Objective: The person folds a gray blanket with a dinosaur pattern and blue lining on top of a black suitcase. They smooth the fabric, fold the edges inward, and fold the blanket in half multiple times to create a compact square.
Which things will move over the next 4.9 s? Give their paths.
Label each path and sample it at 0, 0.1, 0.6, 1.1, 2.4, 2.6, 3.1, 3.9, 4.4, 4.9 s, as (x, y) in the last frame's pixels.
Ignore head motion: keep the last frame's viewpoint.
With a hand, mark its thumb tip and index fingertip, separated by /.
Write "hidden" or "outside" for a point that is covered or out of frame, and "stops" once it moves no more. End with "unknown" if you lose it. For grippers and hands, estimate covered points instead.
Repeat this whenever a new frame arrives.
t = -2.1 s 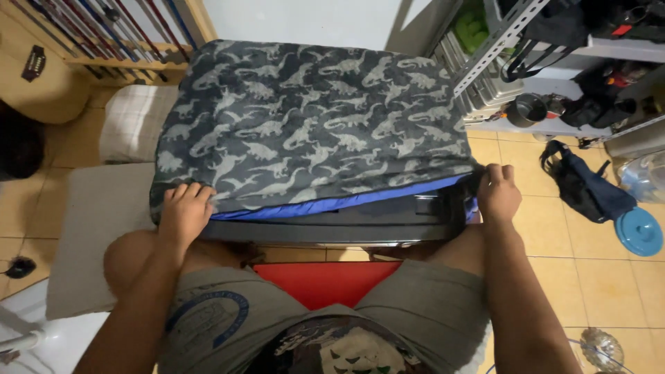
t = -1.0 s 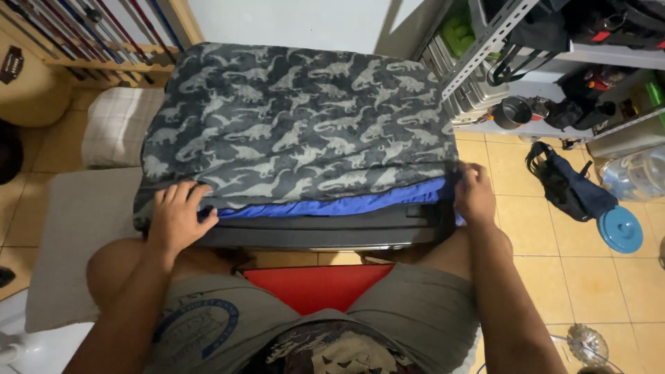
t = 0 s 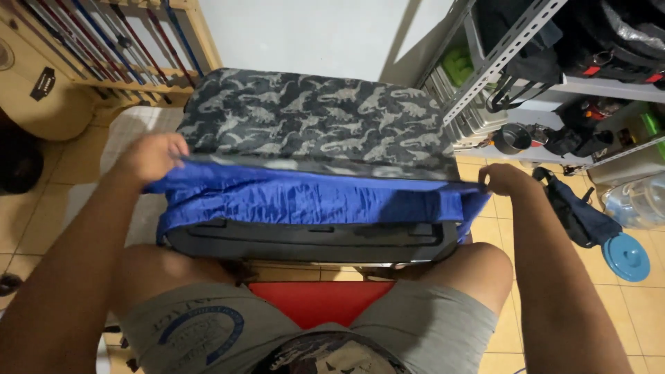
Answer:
gray dinosaur-pattern blanket with blue lining: (315, 143) (314, 145) (316, 148) (320, 147) (326, 145) (326, 147) (320, 145) (323, 149) (321, 144) (327, 149)
left hand: (182, 167)/(187, 156) (160, 145)/(169, 148) (182, 173)/(180, 172) (251, 193)/(255, 181) (242, 165)/(243, 161) (229, 163)/(236, 154) (146, 152)/(144, 163) (161, 222)/(161, 215) (202, 232)/(203, 217) (173, 224)/(182, 212)
right hand: (489, 186)/(485, 183) (499, 186)/(499, 187) (441, 208)/(441, 208) (399, 210)/(401, 202) (462, 188)/(458, 178) (475, 177)/(472, 166) (486, 193)/(486, 182) (465, 222)/(468, 214) (465, 216)/(465, 213) (465, 220)/(463, 196)

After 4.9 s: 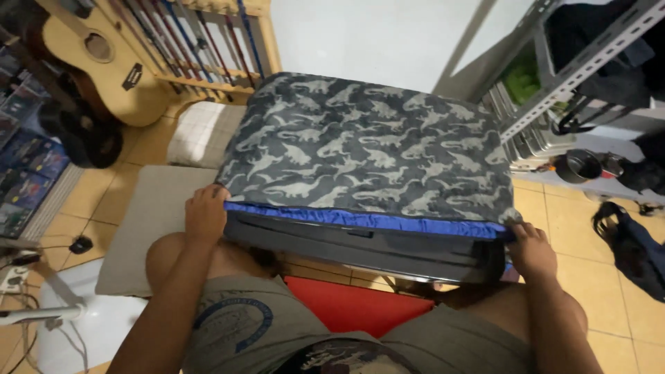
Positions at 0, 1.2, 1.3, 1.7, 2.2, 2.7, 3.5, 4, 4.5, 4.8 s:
gray dinosaur-pattern blanket with blue lining: (369, 154) (381, 163) (382, 161) (378, 160) (374, 157) (372, 157) (407, 81) (382, 167) (380, 156) (399, 158)
left hand: (218, 207)/(227, 198) (223, 218)/(223, 213) (233, 219)/(231, 224) (226, 212)/(227, 210) (221, 197)/(220, 198) (204, 200)/(195, 191) (168, 57)/(157, 32) (247, 216)/(251, 206) (282, 210)/(284, 201) (354, 212)/(355, 198)
right hand: (510, 245)/(511, 219) (534, 246)/(532, 240) (525, 239)/(529, 223) (507, 243)/(507, 219) (503, 243)/(501, 230) (527, 233)/(530, 221) (629, 136)/(631, 132) (548, 258)/(551, 260) (461, 234)/(464, 213) (347, 227)/(350, 189)

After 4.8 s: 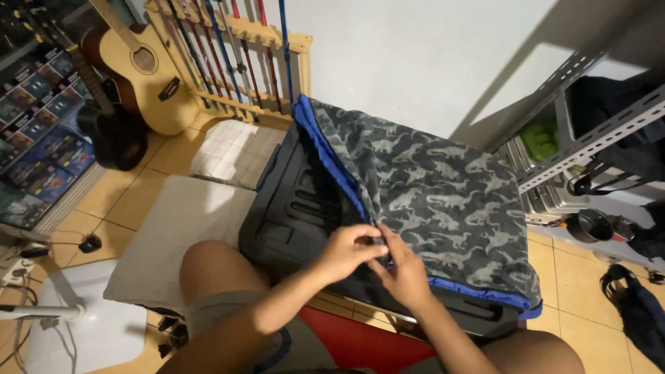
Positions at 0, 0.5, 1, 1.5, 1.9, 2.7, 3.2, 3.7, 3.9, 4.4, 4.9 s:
gray dinosaur-pattern blanket with blue lining: (431, 203) (430, 202) (436, 207) (437, 209) (441, 214) (441, 212) (441, 209) (436, 206) (432, 206) (430, 207) (432, 211)
left hand: (383, 250)/(382, 235) (347, 218)/(350, 207) (324, 208)/(337, 190) (320, 200)/(324, 189) (299, 178)/(309, 173) (333, 194)/(329, 188) (288, 158)/(299, 154) (287, 163)/(297, 164) (276, 150)/(284, 152) (287, 152)/(293, 143) (335, 225)/(340, 204)
right hand: (372, 263)/(380, 227) (466, 297)/(462, 280) (536, 311)/(543, 293) (560, 298)/(566, 298) (556, 299)/(556, 290) (550, 292)/(554, 296) (559, 291)/(569, 285) (561, 296)/(571, 289) (554, 292)/(561, 285) (538, 297)/(540, 288) (531, 284)/(532, 284)

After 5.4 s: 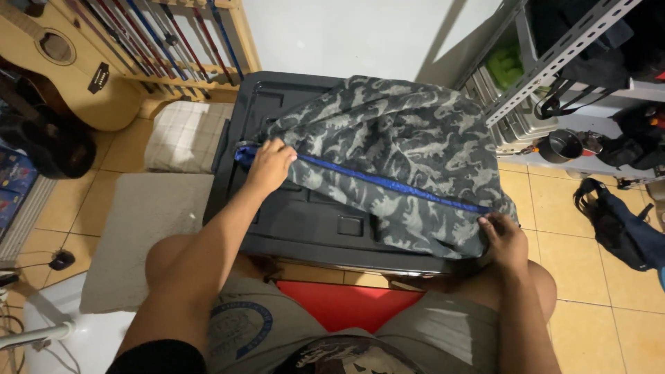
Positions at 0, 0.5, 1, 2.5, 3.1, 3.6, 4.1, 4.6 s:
left hand: (295, 159)/(293, 159) (301, 157)/(298, 158) (254, 165)/(253, 158) (249, 150)/(244, 133) (279, 183)/(284, 163) (281, 175)/(283, 168) (267, 148)/(271, 144) (265, 151)/(265, 152)
right hand: (481, 219)/(486, 217) (462, 222)/(479, 202) (484, 226)/(481, 228) (487, 224)/(491, 222) (477, 225)/(490, 220) (483, 218)/(488, 222) (484, 218)/(492, 219) (490, 218)/(493, 221)

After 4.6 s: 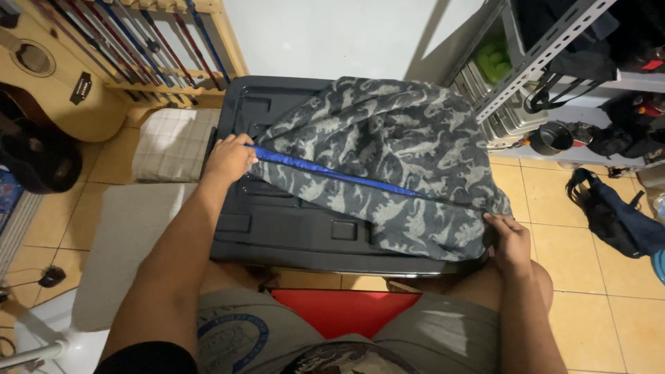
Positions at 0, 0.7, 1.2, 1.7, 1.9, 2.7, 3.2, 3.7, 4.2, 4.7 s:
gray dinosaur-pattern blanket with blue lining: (388, 164) (383, 163) (383, 164) (360, 152) (343, 160) (336, 150) (338, 112) (303, 118) (338, 138) (338, 139)
left hand: (254, 159)/(253, 160) (253, 145)/(256, 140) (233, 149)/(239, 139) (274, 174)/(275, 137) (294, 205)/(297, 180) (171, 200)/(160, 194) (146, 15)/(150, 11) (36, 114)/(40, 107) (161, 208)/(153, 189) (239, 200)/(235, 185)
right hand: (484, 218)/(487, 220) (479, 217)/(480, 219) (483, 224)/(491, 215) (361, 200)/(372, 179) (297, 207)/(306, 183) (472, 208)/(472, 189) (487, 154)/(500, 159) (481, 191)/(484, 177) (456, 202)/(464, 190) (464, 215)/(470, 198)

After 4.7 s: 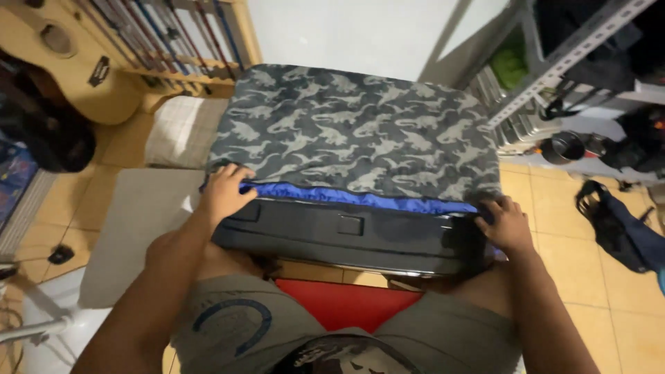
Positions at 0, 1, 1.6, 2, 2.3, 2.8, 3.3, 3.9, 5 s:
gray dinosaur-pattern blanket with blue lining: (355, 138) (360, 142) (363, 141) (357, 141) (362, 139) (365, 144) (376, 138) (383, 145) (377, 140)
left hand: (255, 192)/(251, 178) (219, 180)/(218, 172) (218, 184)/(217, 182) (242, 201)/(245, 191) (188, 187)/(190, 185) (308, 199)/(310, 182) (352, 167)/(353, 162) (324, 127)/(321, 122) (328, 182)/(325, 181)
right hand: (476, 222)/(483, 205) (488, 231)/(490, 218) (496, 221)/(500, 205) (497, 223)/(502, 212) (531, 216)/(537, 211) (521, 210)/(525, 208) (519, 224)/(527, 205) (502, 235)/(501, 222) (519, 232)/(522, 231)

